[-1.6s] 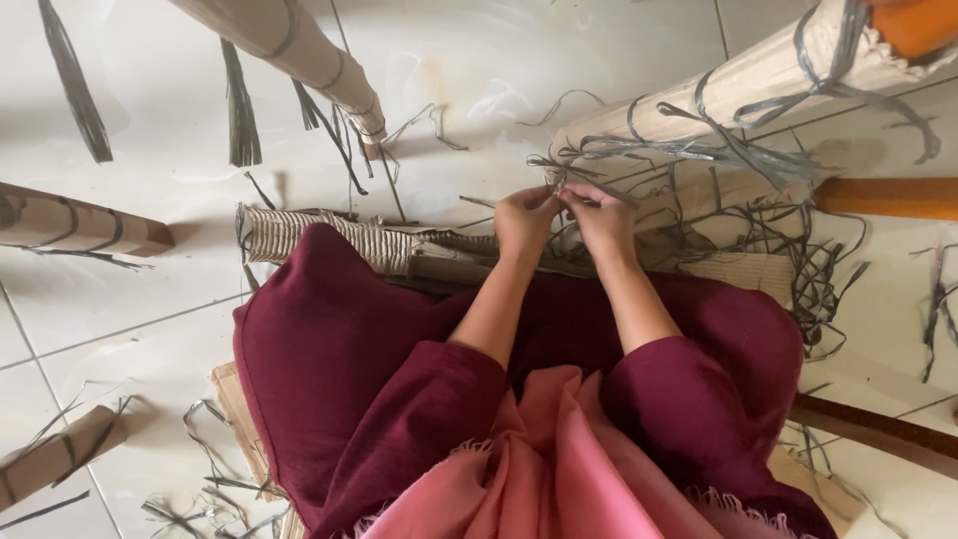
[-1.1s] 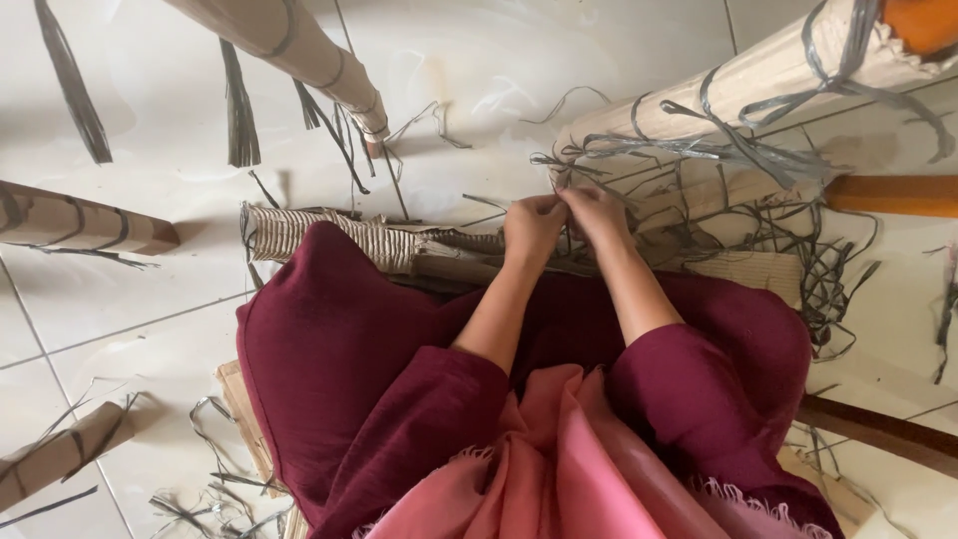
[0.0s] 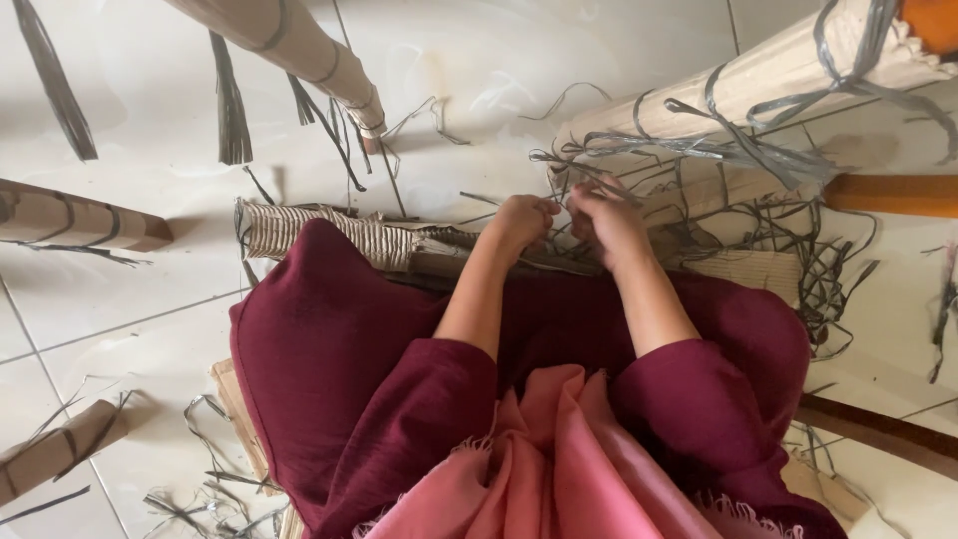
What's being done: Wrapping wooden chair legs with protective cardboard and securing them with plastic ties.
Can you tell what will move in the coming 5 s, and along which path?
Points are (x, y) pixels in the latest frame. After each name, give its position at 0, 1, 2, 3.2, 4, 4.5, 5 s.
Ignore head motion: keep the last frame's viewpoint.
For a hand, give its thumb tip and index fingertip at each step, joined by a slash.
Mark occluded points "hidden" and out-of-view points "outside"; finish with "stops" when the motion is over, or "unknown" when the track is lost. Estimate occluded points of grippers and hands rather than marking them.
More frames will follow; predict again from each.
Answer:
gray knotted plastic tie: (561, 183) (565, 170) (575, 171) stops
left hand: (547, 221)/(560, 216) (523, 179)/(531, 176) (567, 185)/(561, 181) (566, 189)/(561, 188) (562, 190)/(560, 180) (558, 187)/(558, 183) (543, 182)/(543, 179)
right hand: (570, 186)/(579, 187) (596, 175)/(594, 173) (598, 200)/(601, 196) (572, 187)/(567, 183) (572, 177)/(583, 180) (578, 184)/(577, 188) (606, 174)/(608, 182)

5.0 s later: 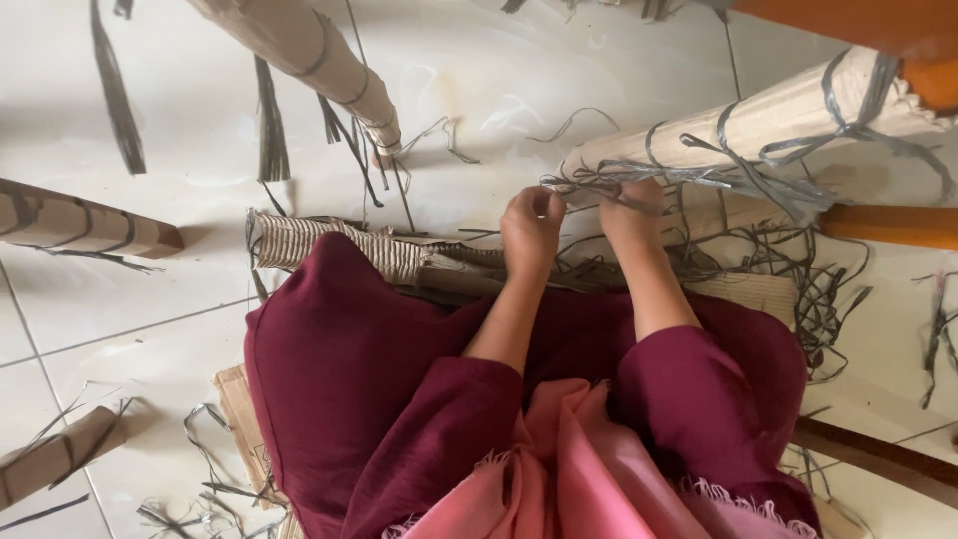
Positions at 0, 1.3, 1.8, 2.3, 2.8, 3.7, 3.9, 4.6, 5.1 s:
ribbed corrugated cardboard roll: (392, 256) (408, 247) (609, 215) (646, 223) (629, 224) (629, 222) (642, 218) (686, 206) (723, 151)
long tan cardboard strip: hidden hidden (786, 224) (818, 300) stops
tangled bunch of plastic ties: hidden hidden (427, 261) (427, 261) (412, 250) (587, 262) (604, 254) (699, 265) (713, 236)
left hand: (553, 200)/(552, 197) (507, 312)/(504, 294) (505, 342)/(502, 340) (511, 431)/(531, 421) (380, 529)/(365, 497) (362, 504)/(360, 467) (342, 516)/(355, 471) (365, 523)/(366, 481) (383, 508)/(364, 466)
right hand: (612, 194)/(614, 201) (464, 274)/(459, 227) (689, 220)/(664, 202) (591, 297)/(581, 254) (443, 261)/(456, 217) (599, 279)/(601, 245) (610, 275)/(551, 240) (590, 269)/(568, 261) (580, 272)/(592, 253)

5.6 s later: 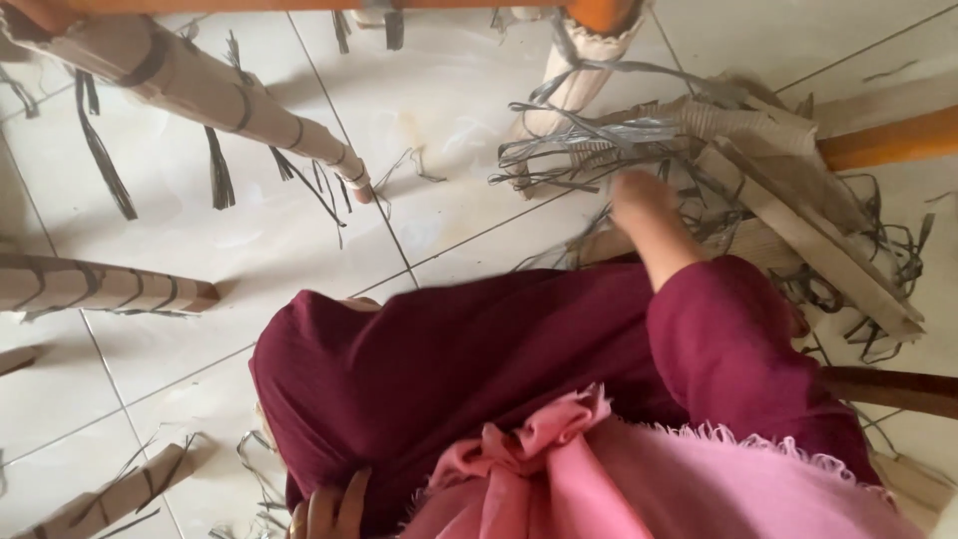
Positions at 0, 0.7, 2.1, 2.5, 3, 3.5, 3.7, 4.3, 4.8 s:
long tan cardboard strip: (808, 240) (808, 240) (808, 240) (808, 240) (808, 240) (808, 240) (808, 240) (808, 240) (856, 247)
tangled bunch of plastic ties: (681, 210) (670, 185) stops
left hand: (378, 503)/(367, 464) (390, 499)/(379, 455) (531, 339)/(524, 342) (506, 305)/(507, 304) (392, 386)/(370, 352) (372, 394)/(359, 370) (378, 401)/(359, 374) (432, 375)/(418, 358) (649, 298)/(661, 294)
right hand: (628, 193)/(628, 202) (738, 278)/(744, 277) (851, 391)/(859, 388) outside (826, 346)/(825, 331) (904, 401)/(919, 415) (931, 492)/(913, 494) (757, 315)/(749, 283) (706, 159)/(741, 78)

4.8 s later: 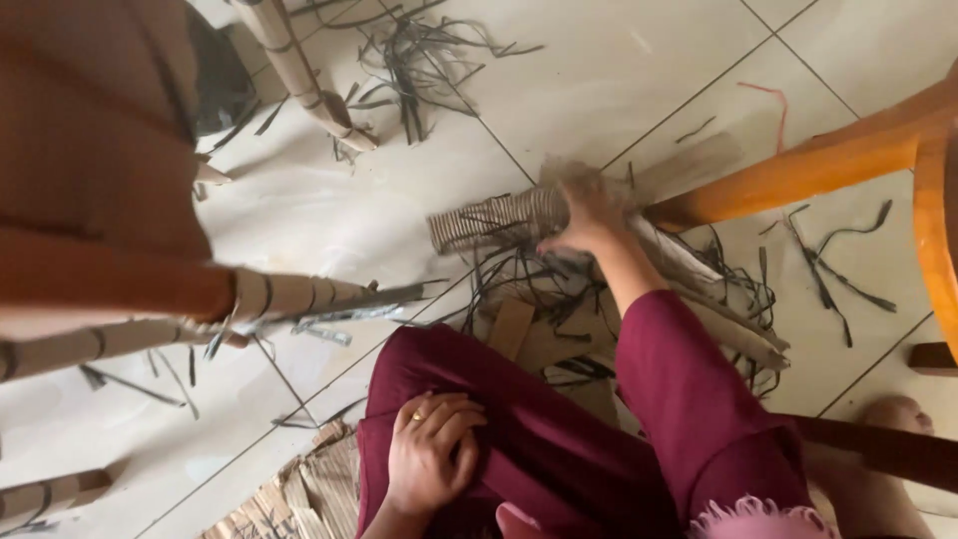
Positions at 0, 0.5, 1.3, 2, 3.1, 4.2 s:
round-seat wooden chair: (931, 172) (931, 172) (931, 172) (931, 172) outside outside
ribbed corrugated cardboard roll: (509, 216) (527, 327) (563, 350) (575, 399) (481, 294) (481, 294)
long tan cardboard strip: (704, 299) (689, 353) (768, 408) (784, 396) hidden hidden
left hand: (473, 433)/(486, 424) (456, 504)/(454, 498) outside/(454, 503) (440, 534)/(463, 528) (865, 295)/(822, 251) (873, 269)/(932, 239)
right hand: (537, 257)/(548, 181) (580, 348)/(558, 327) (640, 349)/(599, 308) (616, 429)/(607, 413) outside outside

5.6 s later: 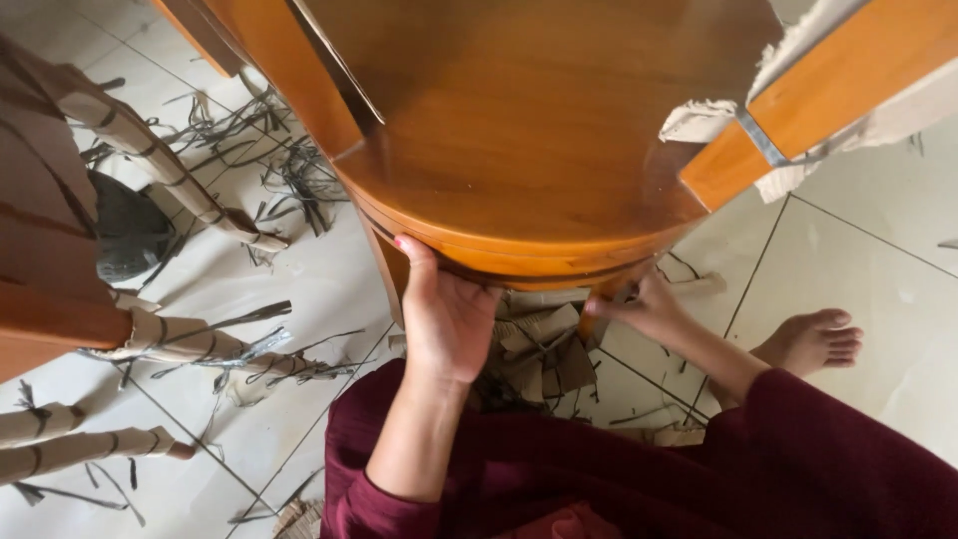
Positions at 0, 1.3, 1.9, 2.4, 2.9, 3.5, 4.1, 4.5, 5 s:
round-seat wooden chair: (554, 127) (481, 230) stops
long tan cardboard strip: hidden (583, 308) (581, 301) (517, 343) (573, 395) (598, 410) (566, 329) (543, 324) (558, 316)
left hand: (385, 222)/(466, 202) (507, 401)/(483, 358) (518, 429)/(519, 406) (527, 409)/(526, 390) (570, 426)/(565, 402) (540, 384)/(522, 372) (532, 374)/(519, 365) (529, 388)/(515, 363) (527, 386)/(523, 381)
right hand: (604, 303)/(617, 285) (571, 382)/(564, 344) (588, 339)/(584, 323) (582, 358)/(579, 340) (586, 429)/(597, 400) (545, 391)/(574, 378) (580, 345)/(596, 334) (562, 329)/(581, 324) (581, 331)/(588, 320)

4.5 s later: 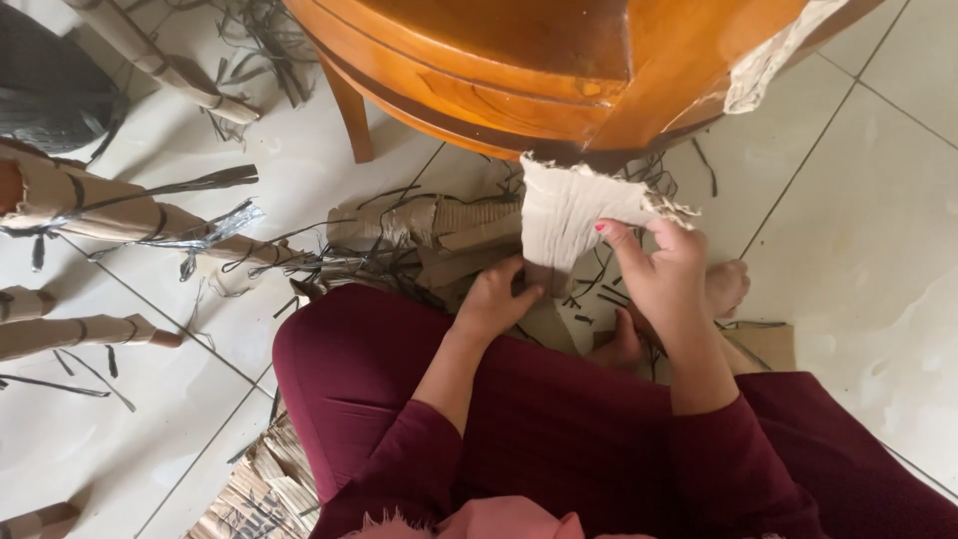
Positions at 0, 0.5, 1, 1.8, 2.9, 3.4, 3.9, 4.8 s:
long tan cardboard strip: (576, 217) (597, 208) (608, 218) (550, 292) (545, 372) (550, 364) (599, 239) (567, 193)
dark gray plastic tie: hidden hidden hidden hidden (528, 304) (543, 277) (672, 192) (651, 182)
left hand: (543, 289)/(529, 262) (539, 287)/(534, 281) (535, 290)/(534, 285) (550, 321)/(521, 244) (563, 378)/(537, 357) (560, 366)/(542, 345) (564, 236)/(551, 220) (550, 174)/(537, 143)
right hand: (597, 225)/(620, 220) (629, 227)/(637, 214) (647, 249)/(664, 219) (577, 265)/(576, 261) (551, 316)/(547, 291) (559, 289)/(557, 287) (687, 215)/(678, 211) (627, 176)/(633, 162)

